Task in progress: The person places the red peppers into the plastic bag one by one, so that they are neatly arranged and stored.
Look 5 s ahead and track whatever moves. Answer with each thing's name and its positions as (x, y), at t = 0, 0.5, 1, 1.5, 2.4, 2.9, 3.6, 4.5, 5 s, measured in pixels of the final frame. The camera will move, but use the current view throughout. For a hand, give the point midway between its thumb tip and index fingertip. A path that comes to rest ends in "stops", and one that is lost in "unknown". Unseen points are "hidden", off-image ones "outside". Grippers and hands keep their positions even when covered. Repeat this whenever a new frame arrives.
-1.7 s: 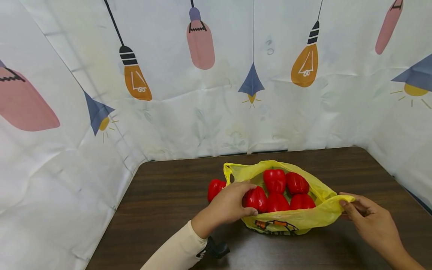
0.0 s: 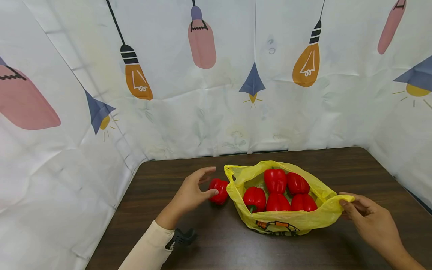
red bell pepper: (219, 191) (219, 191) (219, 191) (219, 191) (217, 167) (233, 166) (258, 173) stops
left hand: (210, 182) (210, 192) (212, 193) (210, 192) (208, 170) (223, 168) (250, 175) stops

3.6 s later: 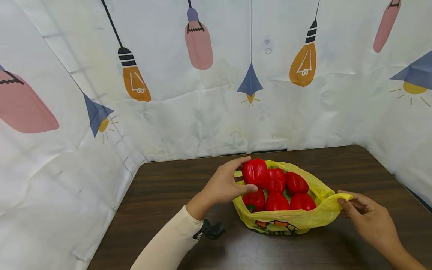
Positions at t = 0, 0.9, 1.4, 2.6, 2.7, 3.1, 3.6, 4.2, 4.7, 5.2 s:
left hand: (248, 174) (250, 177) (251, 175) (229, 165) (227, 166) (226, 166) (227, 166) (247, 173) (248, 172) (252, 173)

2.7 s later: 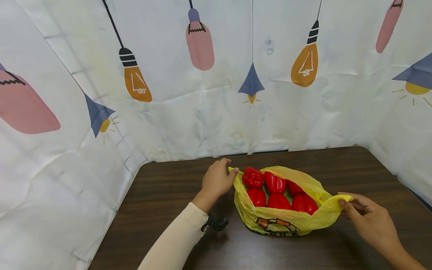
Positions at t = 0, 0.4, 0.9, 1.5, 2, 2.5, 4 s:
red bell pepper: (253, 178) (253, 178) (253, 178) (253, 178) (253, 176) (256, 174) (255, 187)
left hand: (229, 167) (227, 167) (228, 167) (248, 173) (249, 173) (253, 174) (240, 170)

